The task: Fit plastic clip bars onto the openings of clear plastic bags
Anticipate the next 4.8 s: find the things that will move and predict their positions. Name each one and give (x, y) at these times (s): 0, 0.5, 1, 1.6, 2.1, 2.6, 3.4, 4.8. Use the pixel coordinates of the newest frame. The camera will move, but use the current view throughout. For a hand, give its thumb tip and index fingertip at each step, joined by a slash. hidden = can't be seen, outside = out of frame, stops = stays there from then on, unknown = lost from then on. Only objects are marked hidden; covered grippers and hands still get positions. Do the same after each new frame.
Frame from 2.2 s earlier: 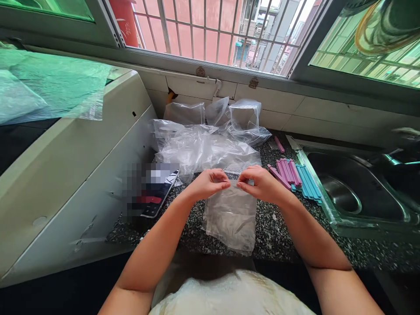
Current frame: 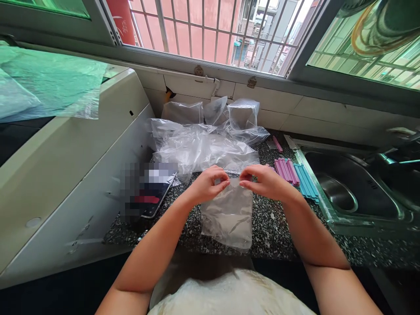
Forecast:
clear plastic bag: (228, 211) (230, 204) (228, 209) (224, 190) (223, 197) (222, 195) (225, 192) (226, 195)
left hand: (229, 182)/(228, 186) (226, 177)/(224, 182) (231, 181)/(229, 184) (214, 165)/(212, 170) (217, 167)/(216, 167) (213, 162)/(212, 167) (211, 160)/(210, 163) (227, 177)/(225, 182)
right hand: (240, 182)/(242, 184) (242, 177)/(246, 182) (236, 181)/(239, 185) (233, 185)/(238, 190) (234, 189)/(238, 193) (234, 189)/(238, 191) (248, 187)/(252, 193) (248, 185)/(254, 191)

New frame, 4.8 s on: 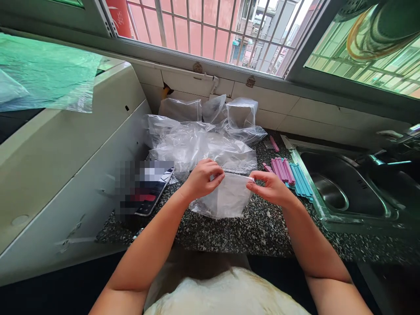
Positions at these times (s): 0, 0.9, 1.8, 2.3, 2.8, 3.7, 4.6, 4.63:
clear plastic bag: (223, 193) (226, 184) (241, 163) (233, 168) (229, 162) (222, 174) (224, 183) (224, 184)
left hand: (224, 175)/(223, 180) (219, 167)/(217, 171) (219, 167)/(216, 169) (212, 157)/(208, 159) (205, 154)/(204, 156) (212, 160)/(212, 165) (219, 167)/(217, 171) (218, 167)/(217, 171)
right hand: (245, 183)/(252, 189) (243, 185)/(245, 189) (264, 169)/(263, 169) (260, 169)/(261, 171) (256, 172)/(258, 175) (229, 173)/(230, 167) (223, 173)/(225, 179) (222, 173)/(225, 179)

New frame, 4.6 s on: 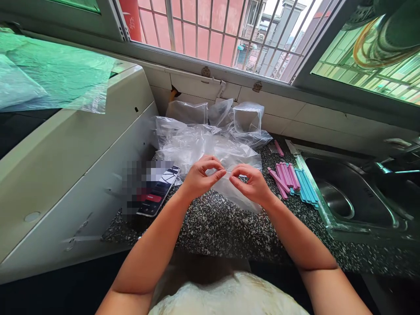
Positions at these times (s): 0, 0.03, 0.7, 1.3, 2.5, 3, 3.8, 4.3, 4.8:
left hand: (226, 171)/(225, 174) (226, 170)/(224, 174) (221, 167)/(218, 173) (225, 168)/(223, 166) (226, 176)/(225, 179) (233, 187)/(232, 176) (227, 181)/(225, 185) (228, 186)/(228, 179) (232, 183)/(231, 189)
right hand: (230, 177)/(232, 183) (230, 177)/(232, 183) (229, 179)/(232, 183) (232, 180)/(236, 186) (243, 185)/(246, 190) (244, 188)/(246, 194) (248, 185)/(249, 188) (249, 186)/(250, 191) (245, 187)/(247, 192)

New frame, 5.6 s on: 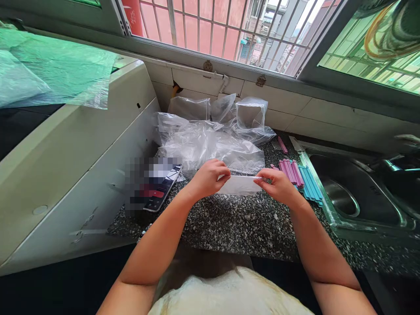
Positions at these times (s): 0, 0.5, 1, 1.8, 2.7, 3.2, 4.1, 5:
right hand: (254, 179)/(257, 185) (246, 187)/(245, 181) (248, 183)/(250, 189) (254, 184)/(251, 175) (258, 176)/(258, 180) (250, 186)/(249, 167) (252, 175)/(254, 180) (246, 167)/(247, 172)

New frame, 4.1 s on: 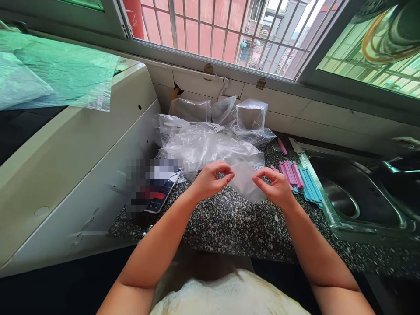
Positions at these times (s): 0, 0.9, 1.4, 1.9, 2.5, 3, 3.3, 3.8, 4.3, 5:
clear plastic bag: (245, 181) (244, 186) (240, 182) (239, 183) (242, 179) (243, 184) (247, 178) (252, 178) (254, 176) (259, 175)
left hand: (234, 174)/(232, 177) (234, 174)/(231, 178) (231, 170)/(227, 176) (240, 180)/(232, 183) (241, 180)/(233, 188) (243, 185)/(236, 191) (244, 185)/(237, 191) (242, 185)/(239, 191) (245, 189)/(237, 194) (243, 190)/(237, 195)
right hand: (253, 177)/(254, 181) (246, 168)/(248, 173) (249, 166)/(251, 171) (251, 165)/(252, 168) (257, 163)/(257, 163) (254, 164)/(256, 167) (260, 160)/(262, 162) (266, 157)/(268, 160) (268, 156)/(270, 159) (277, 152)/(278, 154)

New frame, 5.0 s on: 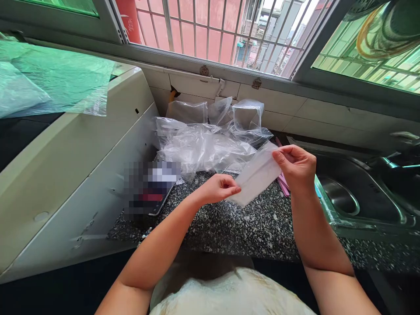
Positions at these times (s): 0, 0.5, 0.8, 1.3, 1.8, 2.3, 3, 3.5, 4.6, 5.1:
clear plastic bag: (256, 174) (260, 172) (260, 171) (244, 181) (239, 180) (236, 185) (234, 185) (232, 189) (227, 188) (226, 193)
pink plastic clip bar: hidden hidden hidden hidden hidden hidden hidden hidden (264, 165) (239, 172)
left hand: (240, 190)/(235, 195) (239, 190)/(233, 196) (239, 191)/(233, 196) (240, 183)/(237, 187) (238, 181)/(237, 180) (235, 178)/(232, 181) (237, 178)/(232, 180) (237, 178)/(231, 182) (233, 173)/(229, 177) (235, 176)/(231, 179)
right hand: (272, 151)/(274, 154) (278, 149)/(280, 151) (278, 150)/(281, 152) (257, 163)/(259, 166) (248, 166)/(251, 170) (245, 166)/(247, 170) (247, 165)/(248, 170) (260, 157)/(258, 157) (266, 171)/(266, 170) (243, 177)/(241, 176)

